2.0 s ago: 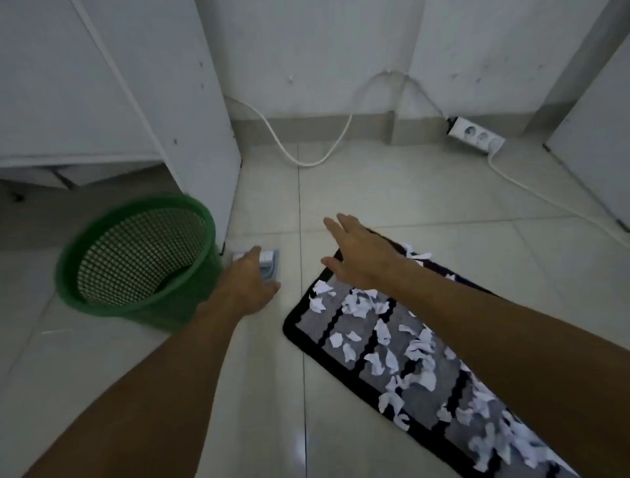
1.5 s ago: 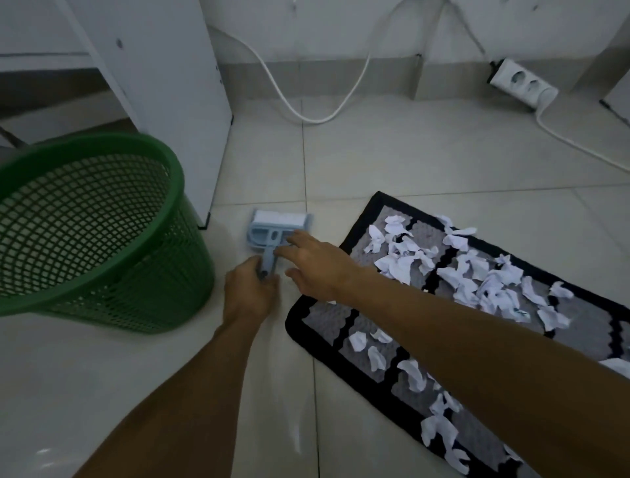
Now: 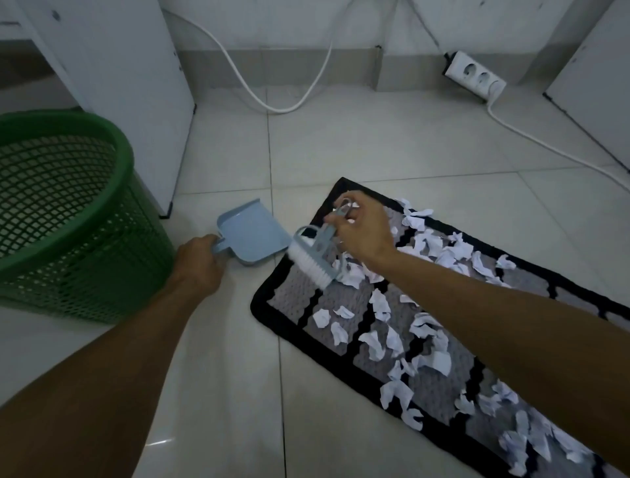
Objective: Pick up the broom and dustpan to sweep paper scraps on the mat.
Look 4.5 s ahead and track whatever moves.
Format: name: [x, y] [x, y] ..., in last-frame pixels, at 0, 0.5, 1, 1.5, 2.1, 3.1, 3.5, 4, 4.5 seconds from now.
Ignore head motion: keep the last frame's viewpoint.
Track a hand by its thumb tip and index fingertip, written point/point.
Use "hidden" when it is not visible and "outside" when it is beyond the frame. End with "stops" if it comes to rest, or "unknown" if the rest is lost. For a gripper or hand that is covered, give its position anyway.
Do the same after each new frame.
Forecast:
small blue dustpan: [251, 234] [295, 250] [304, 251] [303, 253] [324, 252] [318, 272] [294, 277] [323, 279] [328, 279]
small blue hand brush with white bristles: [318, 250] [395, 178] [348, 203] [353, 199] [411, 179] [336, 192] [335, 232] [369, 242] [366, 247]
left hand: [213, 258]/[220, 257] [255, 258]/[261, 247] [277, 262]/[267, 269] [278, 262]/[276, 262] [294, 257]/[290, 259] [291, 290]/[267, 298] [257, 298]/[241, 301] [287, 289]/[275, 289] [284, 293]/[294, 284]
right hand: [332, 220]/[334, 212] [406, 152]/[403, 148] [352, 181]/[350, 176] [360, 179]/[358, 175] [415, 167]/[415, 166] [345, 178]/[342, 176] [331, 215]/[326, 212] [378, 231]/[369, 224] [373, 232]/[368, 229]

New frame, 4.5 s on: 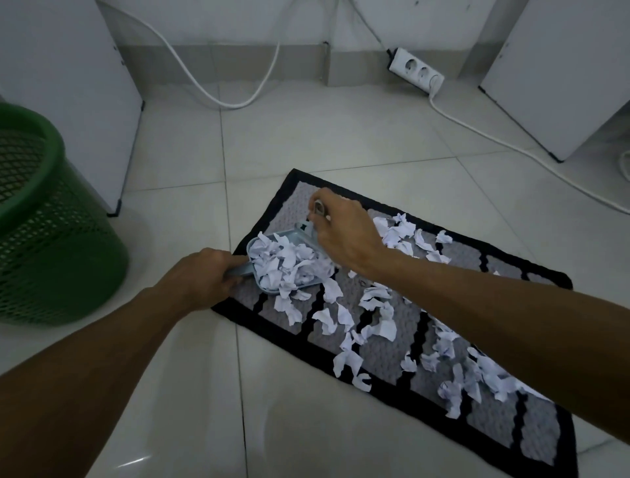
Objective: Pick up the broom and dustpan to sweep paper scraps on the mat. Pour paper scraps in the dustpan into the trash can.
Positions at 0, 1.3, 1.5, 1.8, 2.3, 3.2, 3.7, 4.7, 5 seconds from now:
small blue dustpan: [282, 262] [269, 269] [262, 267] [256, 266] [295, 268] [294, 271] [279, 240] outside outside
small blue hand brush with white bristles: [310, 227] [358, 233] [327, 295] [345, 251] [329, 229] [347, 212] [350, 184] [134, 222] [161, 217]
left hand: [238, 278]/[248, 270] [222, 284]/[228, 276] [215, 281]/[225, 268] [208, 282]/[218, 269] [253, 291]/[253, 285] [256, 295]/[257, 289] [229, 267]/[239, 258] outside outside
right hand: [316, 212]/[312, 210] [377, 196]/[376, 188] [332, 258]/[330, 255] [358, 221]/[355, 212] [337, 218]/[329, 218] [355, 186]/[350, 187] [358, 154]/[357, 151] [125, 176]/[118, 164] [151, 169]/[145, 158]

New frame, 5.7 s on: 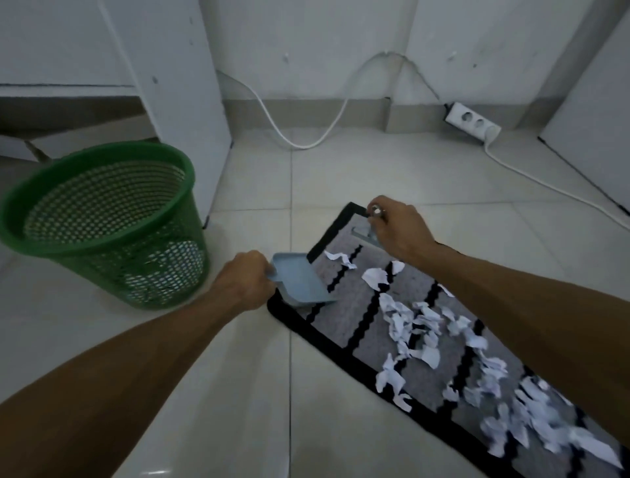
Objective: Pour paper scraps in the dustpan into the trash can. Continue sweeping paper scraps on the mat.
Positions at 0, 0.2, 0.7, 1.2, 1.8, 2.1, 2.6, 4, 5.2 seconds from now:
small blue dustpan: [298, 279] [309, 281] [284, 299] [137, 367] [226, 364] [289, 368] [326, 331] [332, 311] [337, 318]
small blue hand brush with white bristles: [366, 231] [333, 249] [297, 254] [203, 282] [256, 279] [363, 277] [382, 257] [352, 278] [442, 290]
left hand: [268, 283]/[272, 271] [278, 296]/[280, 295] [250, 320]/[255, 318] [70, 424]/[79, 415] [172, 401]/[182, 390] [240, 393]/[249, 388] [290, 355]/[289, 362] [293, 325]/[301, 309] [291, 328]/[306, 314]
right hand: [371, 216]/[368, 216] [338, 238]/[336, 240] [300, 229]/[296, 230] [205, 266]/[202, 265] [256, 250]/[252, 250] [366, 256]/[362, 260] [385, 232]/[382, 231] [355, 256]/[352, 258] [465, 254]/[462, 251]

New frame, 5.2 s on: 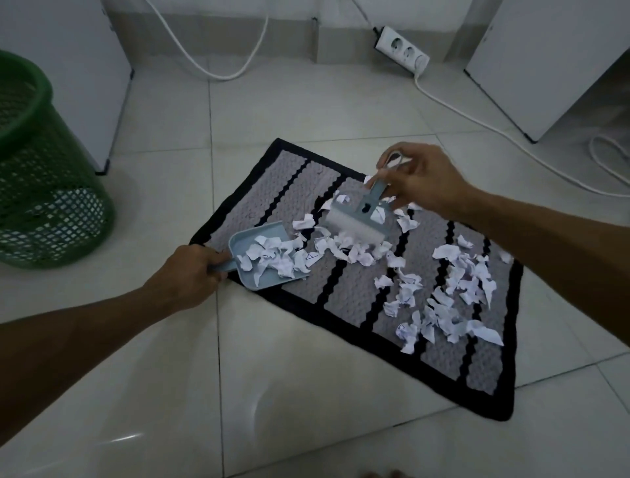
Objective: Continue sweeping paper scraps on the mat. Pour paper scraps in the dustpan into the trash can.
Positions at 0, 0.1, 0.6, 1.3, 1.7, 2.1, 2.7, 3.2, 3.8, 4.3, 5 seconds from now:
small blue dustpan: [266, 256] [268, 258] [291, 265] [294, 258] [181, 105] outside outside [209, 139] [275, 215] [295, 220] [306, 231]
small blue hand brush with white bristles: [361, 215] [385, 193] [327, 230] [312, 223] [206, 55] outside outside [292, 115] [374, 161] [345, 160] [417, 183]
left hand: [216, 270]/[232, 255] [223, 275]/[237, 262] [253, 290]/[261, 273] [263, 286]/[266, 280] [128, 138]/[136, 124] outside outside [156, 135]/[174, 124] [234, 212]/[245, 201] [259, 225]/[268, 216] [271, 240]/[278, 233]
right hand: [382, 176]/[378, 172] [398, 157]/[397, 155] [327, 200]/[322, 204] [313, 208]/[311, 212] outside outside outside [302, 73]/[296, 72] [380, 149]/[375, 152] [354, 140]/[350, 142] [424, 170]/[420, 174]

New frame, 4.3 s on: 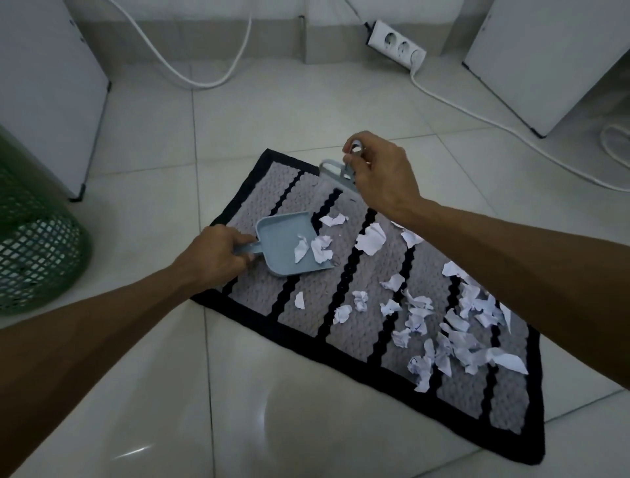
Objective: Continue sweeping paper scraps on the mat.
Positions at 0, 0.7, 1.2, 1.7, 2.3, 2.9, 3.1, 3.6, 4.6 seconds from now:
small blue dustpan: [289, 243] [302, 255] [301, 265] [296, 265] [263, 257] [298, 285] [296, 288] [289, 283] [258, 274]
small blue hand brush with white bristles: [341, 175] [423, 196] [369, 206] [327, 221] [341, 249] [318, 246] [332, 210] [319, 222] [328, 282]
left hand: [249, 252]/[258, 240] [263, 268]/[270, 259] [260, 296]/[273, 272] [259, 283]/[275, 265] [204, 278]/[231, 257] [255, 309]/[265, 304] [254, 313]/[259, 316] [254, 308]/[254, 307] [214, 289]/[234, 270]
right hand: [350, 153]/[346, 155] [430, 182]/[425, 187] [381, 185]/[375, 189] [331, 195]/[326, 195] [360, 212]/[355, 208] [325, 217]/[319, 222] [341, 174]/[333, 176] [323, 192]/[319, 196] [333, 237]/[330, 238]

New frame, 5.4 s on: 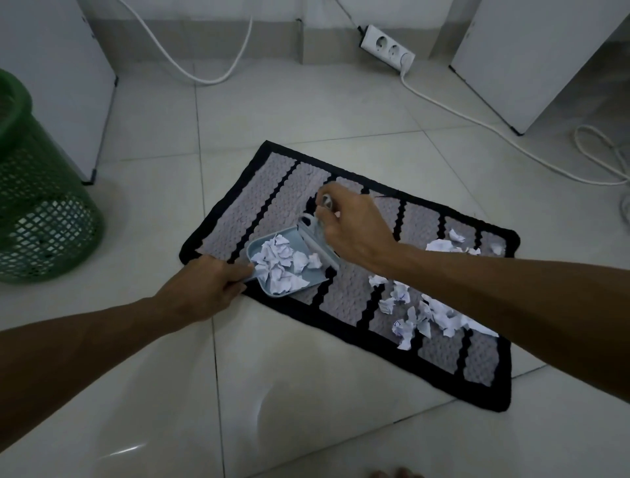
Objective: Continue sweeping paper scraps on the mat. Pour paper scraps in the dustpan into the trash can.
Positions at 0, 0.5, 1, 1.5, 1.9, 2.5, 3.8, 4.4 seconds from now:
small blue dustpan: [285, 262] [330, 277] [370, 291] [377, 294] [367, 275] [83, 79] outside [340, 231]
small blue hand brush with white bristles: [318, 235] [403, 214] [474, 287] [450, 273] [410, 247] outside [105, 20] [474, 221]
left hand: [244, 284]/[256, 265] [286, 291]/[300, 274] [323, 289]/[339, 279] [330, 293]/[344, 281] [324, 282]/[338, 267] outside outside [306, 214]/[321, 204]
right hand: [322, 205]/[319, 208] [419, 184]/[415, 183] [485, 268]/[477, 276] [458, 258]/[448, 263] [416, 239]/[407, 238] outside outside [492, 195]/[484, 197]

